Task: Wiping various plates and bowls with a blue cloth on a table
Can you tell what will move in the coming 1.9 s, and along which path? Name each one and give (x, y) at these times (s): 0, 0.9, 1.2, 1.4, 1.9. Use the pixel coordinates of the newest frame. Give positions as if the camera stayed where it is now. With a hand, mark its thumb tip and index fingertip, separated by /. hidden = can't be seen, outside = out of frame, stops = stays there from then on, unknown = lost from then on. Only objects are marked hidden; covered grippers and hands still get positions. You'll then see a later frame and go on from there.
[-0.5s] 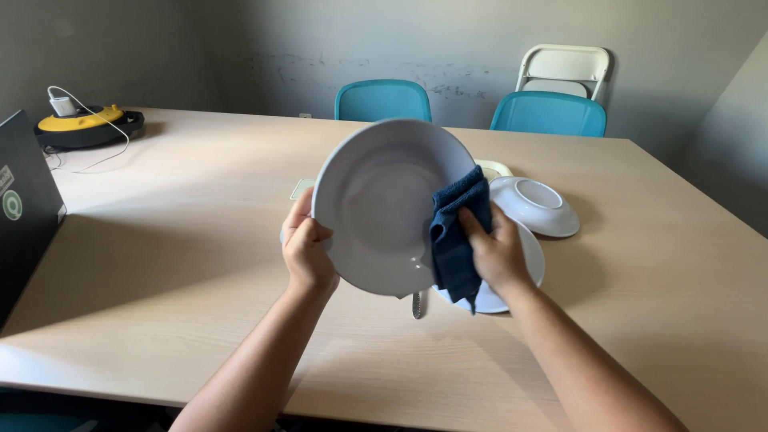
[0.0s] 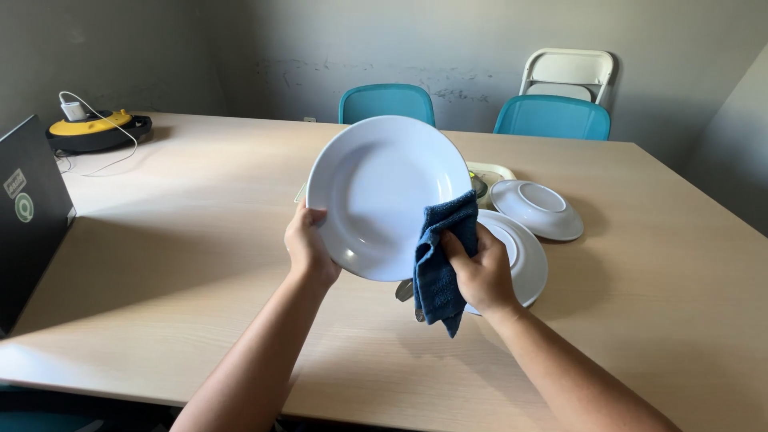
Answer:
pale lavender plate: (389, 198) (401, 184) (412, 179) (414, 170) (408, 184)
blue cloth: (443, 257) (459, 246) (469, 238) (478, 229) (611, 198)
left hand: (322, 212)/(316, 188) (362, 210)/(355, 211) (364, 215)/(362, 215) (360, 205)/(360, 202) (361, 218)/(355, 230)
right hand: (446, 236)/(449, 242) (465, 228)/(476, 238) (476, 215)/(483, 223) (490, 213)/(500, 225) (645, 181)/(633, 177)

